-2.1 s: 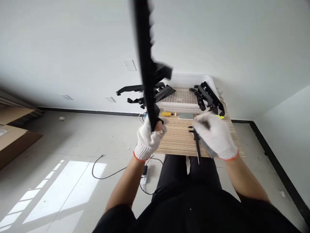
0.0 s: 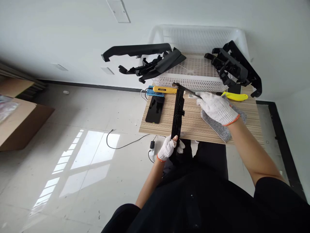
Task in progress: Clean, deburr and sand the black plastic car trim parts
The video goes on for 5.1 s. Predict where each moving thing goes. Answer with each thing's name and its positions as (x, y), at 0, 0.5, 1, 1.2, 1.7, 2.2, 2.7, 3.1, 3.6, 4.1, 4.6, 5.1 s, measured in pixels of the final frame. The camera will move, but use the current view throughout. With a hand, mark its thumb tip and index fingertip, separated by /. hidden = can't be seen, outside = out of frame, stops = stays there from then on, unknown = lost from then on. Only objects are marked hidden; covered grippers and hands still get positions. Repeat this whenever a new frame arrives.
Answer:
black caliper: (191, 92) (190, 103) (196, 96) (195, 96) (192, 95) (190, 94) (191, 92) (191, 92) (190, 91) (191, 97) (189, 102) (189, 102)
right hand: (197, 100)/(194, 98) (192, 105)/(205, 111) (206, 93)/(199, 97) (205, 89)/(197, 91) (198, 91)/(198, 96) (200, 93)/(200, 94) (199, 94)/(197, 89) (200, 93)/(198, 88) (198, 94)/(195, 87) (199, 102)/(199, 94) (196, 106)/(199, 100) (196, 106)/(199, 101)

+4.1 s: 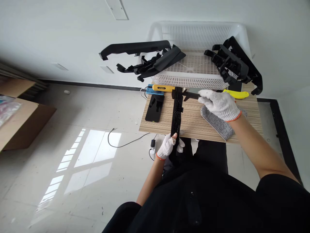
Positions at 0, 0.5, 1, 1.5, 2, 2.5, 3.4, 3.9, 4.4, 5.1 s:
long black plastic trim part: (177, 118) (176, 118) (177, 119) (176, 118) (178, 112) (179, 112) (180, 112) (180, 112) (180, 112) (182, 112)
black caliper: (190, 95) (189, 100) (189, 101) (191, 101) (181, 93) (195, 100) (191, 101) (191, 101) (192, 101) (195, 103)
left hand: (177, 132)/(184, 135) (177, 132)/(184, 134) (177, 132)/(183, 135) (177, 132)/(184, 135) (181, 137)/(183, 136) stops
right hand: (198, 100)/(198, 92) (196, 104)/(198, 99) (196, 104)/(198, 99) (193, 108)/(194, 100) (182, 100)/(183, 93) (197, 103)/(206, 103) (199, 102)/(202, 100) (198, 102)/(202, 102) (199, 102)/(203, 104) (197, 107)/(204, 102)

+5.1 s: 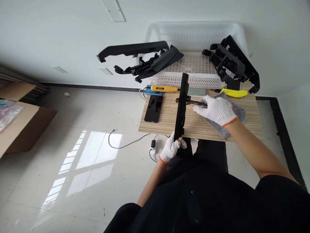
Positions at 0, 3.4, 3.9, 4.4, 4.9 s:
long black plastic trim part: (181, 112) (193, 98) (186, 91) (184, 89) (184, 87)
black caliper: (194, 102) (196, 98) (199, 93) (199, 103) (196, 102)
left hand: (182, 136)/(183, 137) (192, 146)/(179, 118) (195, 136)/(189, 117) (192, 131)/(188, 117) (192, 130)/(188, 117)
right hand: (195, 106)/(203, 102) (193, 112)/(199, 120) (205, 105)/(206, 109) (212, 106)/(208, 103) (209, 105)/(206, 99)

